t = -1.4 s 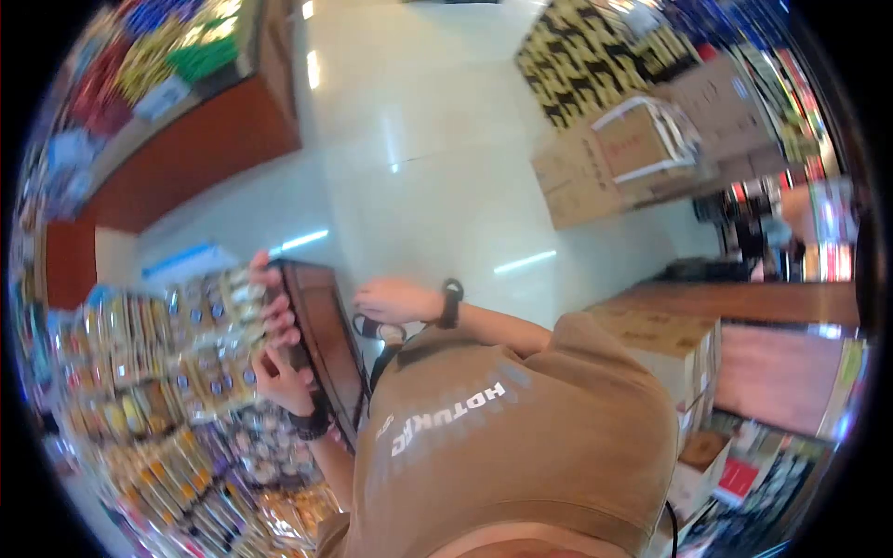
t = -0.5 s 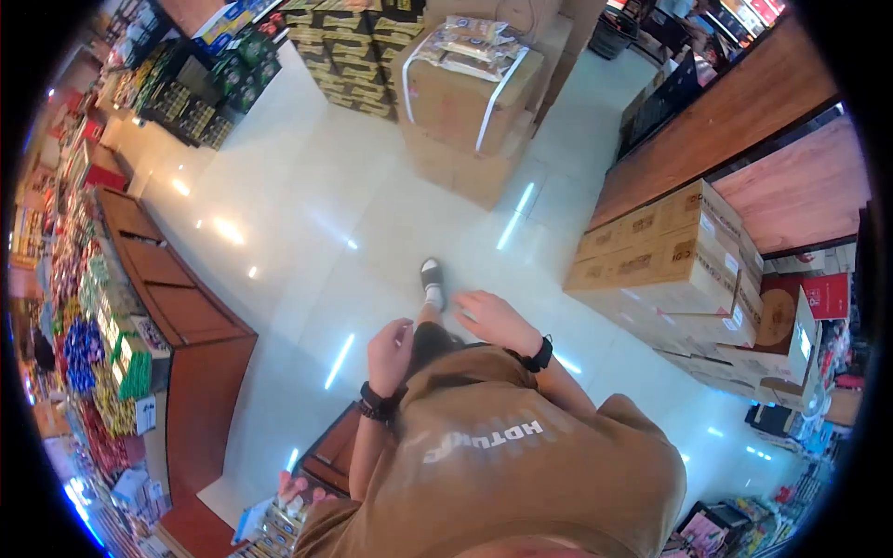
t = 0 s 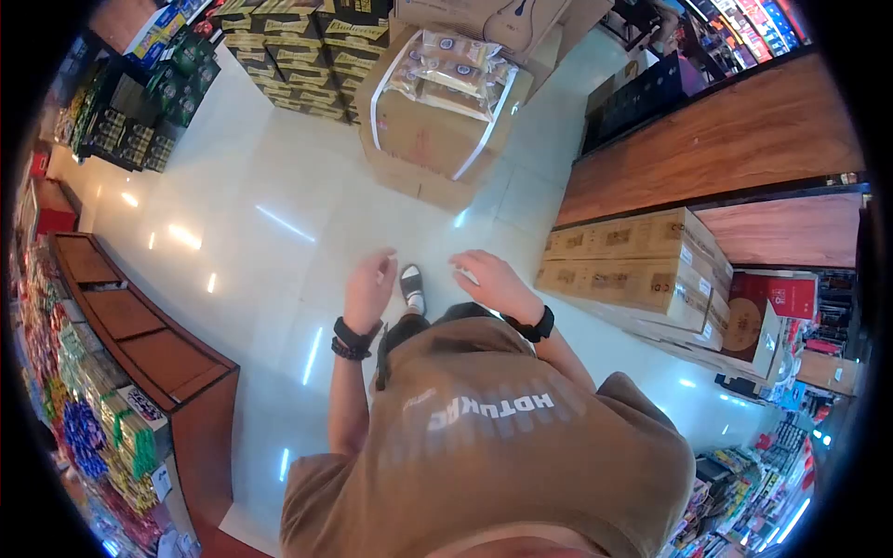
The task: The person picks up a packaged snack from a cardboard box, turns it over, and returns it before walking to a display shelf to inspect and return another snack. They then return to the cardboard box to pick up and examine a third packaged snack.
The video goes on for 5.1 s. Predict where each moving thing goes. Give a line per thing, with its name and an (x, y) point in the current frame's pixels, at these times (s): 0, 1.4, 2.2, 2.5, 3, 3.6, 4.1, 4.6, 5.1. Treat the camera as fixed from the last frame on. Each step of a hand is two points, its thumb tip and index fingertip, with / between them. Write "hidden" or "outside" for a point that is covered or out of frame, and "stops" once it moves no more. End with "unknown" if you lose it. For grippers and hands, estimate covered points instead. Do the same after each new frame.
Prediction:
brown cake snack in clear wrapper: (455, 70) (457, 53) (359, 252) (354, 373) (395, 472) (384, 535) (386, 555) outside outside
left hand: (393, 263)/(392, 251) (429, 36)/(423, 30) (351, 297)/(328, 290) (373, 411)/(353, 418) (430, 479)/(431, 486) (416, 542)/(417, 543) (414, 557)/(416, 555) outside outside
right hand: (457, 277)/(454, 263) (487, 56)/(489, 65) (370, 202)/(375, 201) (331, 331)/(337, 327) (357, 471)/(359, 465) (354, 533)/(353, 526) (360, 556)/(359, 552) outside outside

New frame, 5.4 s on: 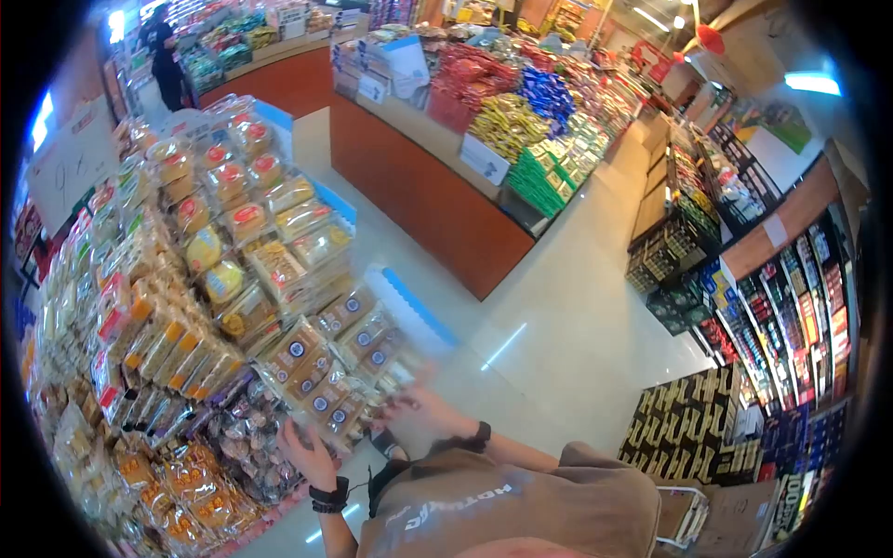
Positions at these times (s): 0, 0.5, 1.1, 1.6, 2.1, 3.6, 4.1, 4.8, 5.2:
brown cake snack in clear wrapper: (682, 521) (682, 521) (682, 521) (682, 521) (682, 521) (708, 524) (715, 529) (699, 550) (678, 555)
left hand: (306, 430)/(287, 419) (459, 408)/(465, 402) (584, 485)/(588, 479) (637, 491)/(639, 490) (680, 478)/(681, 478) (710, 512)/(712, 512) (712, 518)/(712, 521) (684, 546)/(680, 551) (656, 555)/outside
right hand: (398, 408)/(394, 400) (474, 431)/(472, 425) (577, 480)/(570, 480) (619, 503)/(614, 504) (675, 504)/(674, 504) (701, 533)/(696, 535) (698, 539)/(690, 548) (660, 553)/(657, 556) (637, 551)/(628, 551)

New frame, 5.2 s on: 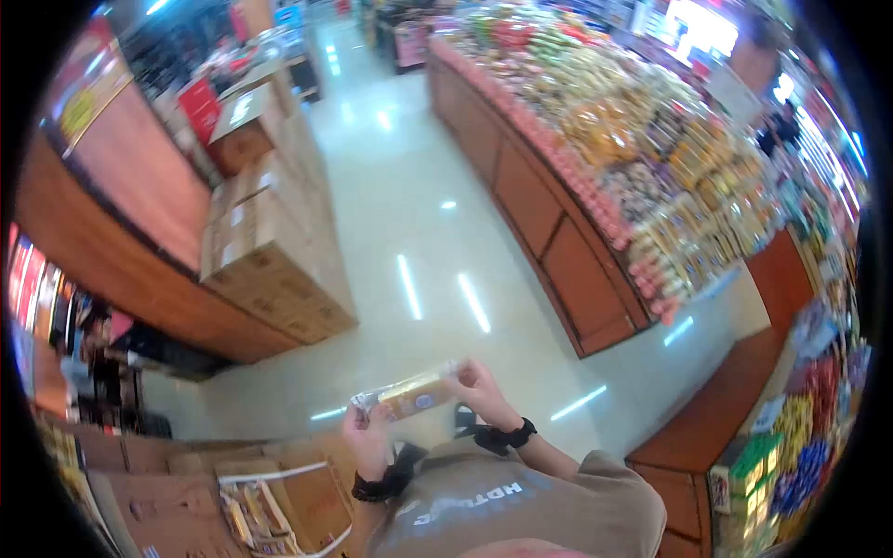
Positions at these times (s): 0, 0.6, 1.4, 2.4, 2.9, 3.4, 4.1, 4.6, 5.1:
brown cake snack in clear wrapper: (410, 396) (602, 345) (666, 202) (760, 220) (769, 210) (765, 168) hidden hidden hidden
left hand: (381, 405)/(377, 396) (515, 334)/(515, 331) (596, 247)/(596, 247) (705, 236)/(701, 235) (703, 252)/(704, 226) (634, 276)/(630, 260) (518, 325)/(508, 320) (460, 439)/(452, 439) (390, 438)/(380, 438)
right hand: (445, 379)/(447, 375) (566, 358)/(569, 362) (630, 280)/(631, 285) (791, 268)/(790, 264) (817, 245)/(825, 237) (785, 212)/(793, 201) (700, 182)/(708, 161) (595, 206)/(605, 177) (332, 193)/(319, 160)

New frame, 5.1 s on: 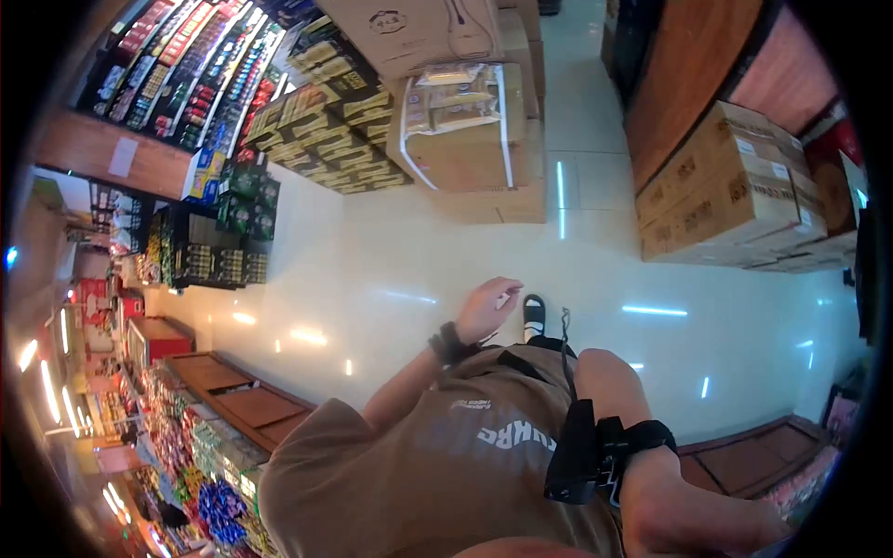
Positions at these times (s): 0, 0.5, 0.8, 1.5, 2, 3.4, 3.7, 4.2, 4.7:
brown cake snack in clear wrapper: (462, 116) (462, 116) (462, 116) (469, 118) (474, 129) (574, 257) (582, 344) (554, 446) (565, 487)
left hand: (515, 298)/(519, 286) (476, 249)/(475, 239) (465, 191)/(466, 183) (448, 126)/(442, 99) (452, 127)/(451, 102) (576, 214)/(585, 217) (602, 315)/(601, 318) (590, 451)/(583, 449) (604, 497)/(603, 493)

